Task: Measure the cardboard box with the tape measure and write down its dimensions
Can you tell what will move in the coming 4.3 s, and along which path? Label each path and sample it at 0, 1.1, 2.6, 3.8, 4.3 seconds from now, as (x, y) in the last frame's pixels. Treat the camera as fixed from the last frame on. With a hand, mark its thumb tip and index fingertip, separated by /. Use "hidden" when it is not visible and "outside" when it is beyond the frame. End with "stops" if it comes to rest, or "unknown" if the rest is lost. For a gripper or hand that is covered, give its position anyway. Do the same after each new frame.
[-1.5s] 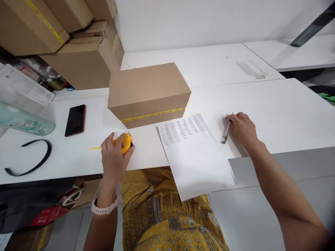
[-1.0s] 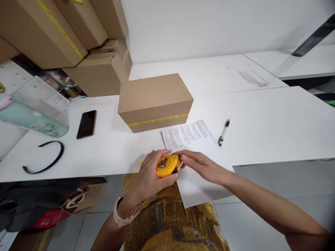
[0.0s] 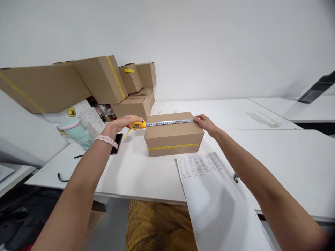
yellow tape measure: (138, 124) (134, 126) (189, 162) (180, 155) (190, 164)
cardboard box with yellow tape stripe: (174, 133) (174, 133) (174, 133) (181, 119) (180, 118)
left hand: (145, 121)/(143, 124) (141, 120)/(140, 126) (188, 144)/(194, 154) (183, 144)/(179, 145) (193, 153)/(189, 156)
right hand: (193, 120)/(195, 121) (193, 121)/(197, 123) (177, 104)/(177, 109) (195, 99)/(194, 103) (195, 101)/(186, 99)

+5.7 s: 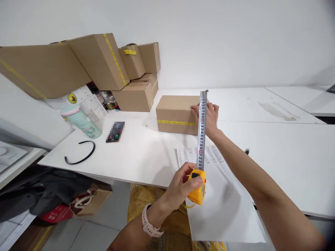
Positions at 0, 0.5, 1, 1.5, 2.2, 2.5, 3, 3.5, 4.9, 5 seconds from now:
yellow tape measure: (197, 187) (207, 210) (169, 160) (154, 150) stops
black and clear pen: (247, 152) (247, 152) (247, 152) (265, 162) (238, 161) (235, 153) (236, 156) stops
white paper sheet with handwriting: (217, 192) (217, 192) (217, 192) (217, 192) (212, 187) stops
left hand: (203, 179)/(198, 174) (220, 221)/(211, 194) (177, 165)/(167, 147) (180, 159)/(177, 153) (223, 203)/(212, 174) stops
right hand: (195, 109)/(191, 109) (259, 135)/(252, 135) (241, 152)/(252, 155) (251, 158)/(249, 152) (209, 156)/(214, 160) (209, 156)/(214, 163) (211, 158)/(219, 165) (210, 159)/(218, 165) (213, 158)/(220, 164) (213, 159)/(220, 164)

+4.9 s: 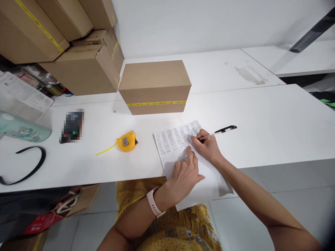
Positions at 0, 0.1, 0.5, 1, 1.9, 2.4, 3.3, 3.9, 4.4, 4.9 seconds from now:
yellow tape measure: (127, 142) (127, 142) (127, 142) (127, 142) (127, 142) (127, 142) (129, 141) (164, 132) (103, 71) (100, 76)
black and clear pen: (215, 133) (215, 133) (215, 133) (215, 133) (216, 132) (215, 132) (222, 133) (216, 137) stops
left hand: (202, 176)/(193, 154) (203, 176)/(193, 153) (203, 176)/(193, 154) (203, 176)/(193, 154) (203, 176)/(193, 154) (203, 176)/(195, 154) (135, 145)/(128, 133) (173, 139)/(167, 123) (105, 59)/(109, 66) (103, 65)/(106, 72)
right hand: (192, 138)/(199, 142) (192, 138)/(199, 142) (193, 137)/(200, 142) (193, 138)/(200, 142) (194, 137)/(200, 142) (194, 137)/(200, 141) (229, 125)/(222, 121) (169, 122)/(169, 132) (198, 54)/(198, 63) (179, 69)/(182, 72)

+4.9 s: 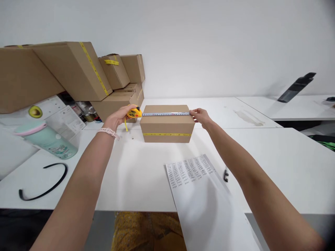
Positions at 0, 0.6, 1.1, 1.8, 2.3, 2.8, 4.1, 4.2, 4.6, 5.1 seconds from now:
yellow tape measure: (134, 113) (134, 113) (161, 156) (175, 129) (177, 134) (177, 135) (140, 130) (149, 139) (172, 147) (180, 152)
cardboard box with yellow tape stripe: (167, 123) (167, 123) (167, 123) (167, 123) (167, 123) (167, 123) (173, 122) (171, 120) (170, 117) (170, 117)
left hand: (138, 107)/(137, 110) (140, 107)/(138, 110) (164, 150)/(169, 152) (177, 115)/(178, 124) (179, 120)/(180, 128) (179, 121)/(180, 128) (145, 121)/(142, 121) (156, 133)/(151, 129) (178, 139)/(175, 141) (188, 148)/(181, 145)
right hand: (190, 112)/(192, 113) (188, 114)/(192, 116) (181, 105)/(183, 111) (174, 105)/(171, 105) (172, 105)/(170, 107) (172, 108)/(169, 106) (189, 104)/(190, 107) (187, 102)/(185, 105) (185, 99)/(179, 97) (180, 100)/(173, 98)

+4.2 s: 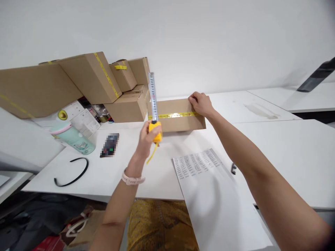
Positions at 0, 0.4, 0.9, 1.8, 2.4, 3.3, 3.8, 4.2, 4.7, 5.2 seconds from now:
yellow tape measure: (155, 132) (177, 139) (185, 145) (180, 152) (153, 177) (150, 166) (147, 163) stops
black and clear pen: (234, 167) (234, 167) (234, 167) (234, 167) (234, 158) (250, 170) (241, 168) (241, 162) (239, 161) (237, 162)
white paper sheet with handwriting: (215, 197) (215, 197) (215, 197) (215, 197) (215, 197) (215, 197) (215, 197) (210, 189) (212, 191) (212, 191)
left hand: (162, 126)/(158, 124) (182, 132)/(181, 135) (192, 140)/(187, 138) (187, 153)/(182, 145) (158, 181)/(154, 167) (154, 170)/(150, 155) (219, 193)/(214, 178) (225, 206)/(215, 177) (228, 209)/(218, 179) (229, 209)/(218, 179)
right hand: (191, 98)/(189, 101) (190, 95)/(183, 94) (184, 97)/(177, 96) (189, 102)/(183, 95) (228, 141)/(235, 145) (245, 158)/(229, 162) (216, 163)/(216, 162) (214, 162)/(219, 165) (214, 166)/(221, 169) (214, 167)/(220, 170)

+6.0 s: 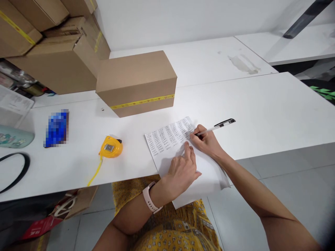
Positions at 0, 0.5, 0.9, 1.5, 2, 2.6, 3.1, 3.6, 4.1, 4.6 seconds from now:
white paper sheet with handwriting: (186, 160) (186, 160) (186, 160) (186, 160) (186, 160) (183, 159) (178, 157) (177, 154) stops
left hand: (200, 173)/(191, 148) (200, 173)/(191, 147) (199, 173)/(191, 147) (199, 172)/(191, 147) (199, 173)/(191, 147) (201, 172)/(196, 147) (194, 172)/(194, 149) (194, 168)/(194, 148) stops

